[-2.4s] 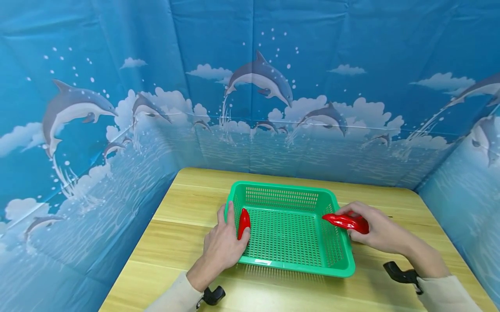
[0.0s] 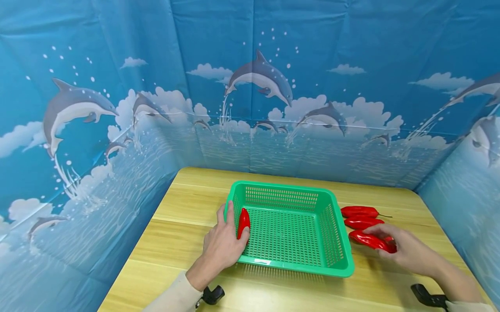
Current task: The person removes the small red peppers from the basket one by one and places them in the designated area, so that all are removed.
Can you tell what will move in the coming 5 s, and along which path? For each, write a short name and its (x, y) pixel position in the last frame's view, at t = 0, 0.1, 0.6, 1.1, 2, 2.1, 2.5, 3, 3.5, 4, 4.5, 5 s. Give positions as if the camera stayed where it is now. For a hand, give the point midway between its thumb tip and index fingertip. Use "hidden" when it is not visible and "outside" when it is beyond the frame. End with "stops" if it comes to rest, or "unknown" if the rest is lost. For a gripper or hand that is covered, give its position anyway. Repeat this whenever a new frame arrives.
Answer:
red chili pepper: (373, 242) (373, 242) (374, 249) (375, 254) (376, 252) (376, 252) (376, 252) (379, 256) stops
left hand: (246, 214) (247, 213) (247, 213) (247, 213) (247, 213) (246, 213) (246, 213) (244, 214) (246, 222) (244, 227) stops
right hand: (376, 243) (377, 244) (379, 250) (379, 256) (380, 253) (380, 253) (381, 252) (375, 246) (365, 236) (346, 229) (323, 227) (309, 228)

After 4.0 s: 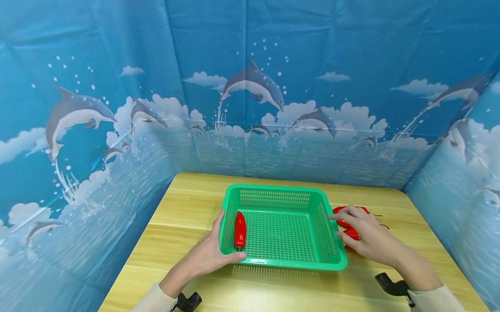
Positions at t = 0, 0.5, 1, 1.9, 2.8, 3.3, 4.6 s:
right hand: (339, 227) (317, 226) (304, 227) (290, 225) (276, 223) (270, 222) (252, 226)

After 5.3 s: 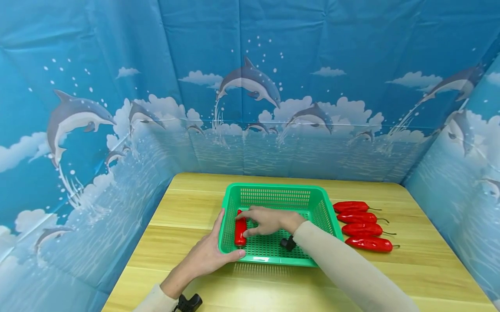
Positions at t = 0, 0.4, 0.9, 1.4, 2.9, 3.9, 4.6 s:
red chili pepper: (241, 229) (243, 229) (246, 224) (247, 224) (250, 213) (263, 210) (271, 211)
right hand: (246, 228) (246, 229) (248, 227) (250, 226) (254, 216) (266, 211) (276, 212)

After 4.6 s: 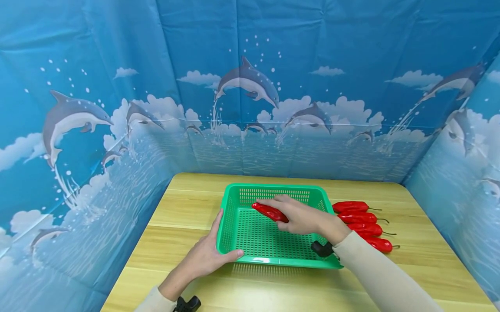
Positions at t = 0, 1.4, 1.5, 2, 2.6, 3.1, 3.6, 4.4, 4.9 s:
red chili pepper: (270, 212) (280, 211) (282, 211) (285, 210) (292, 211) (298, 212) (303, 214) (311, 216) (315, 217)
right hand: (275, 213) (283, 211) (284, 211) (288, 210) (295, 210) (301, 213) (309, 215) (316, 216) (319, 216)

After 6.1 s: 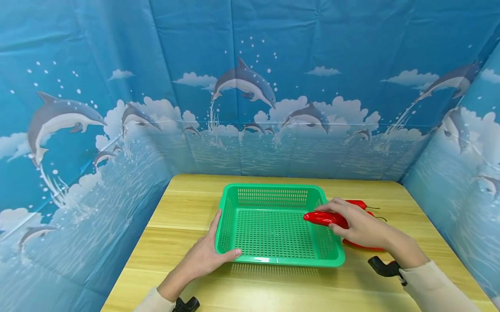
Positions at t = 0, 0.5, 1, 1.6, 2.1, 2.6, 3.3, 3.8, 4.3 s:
red chili pepper: (326, 218) (333, 221) (340, 222) (348, 224) (356, 227) (362, 232) (365, 243) (366, 246) (368, 250)
right hand: (329, 218) (336, 220) (342, 222) (351, 223) (358, 226) (365, 233) (369, 244) (372, 249) (373, 252)

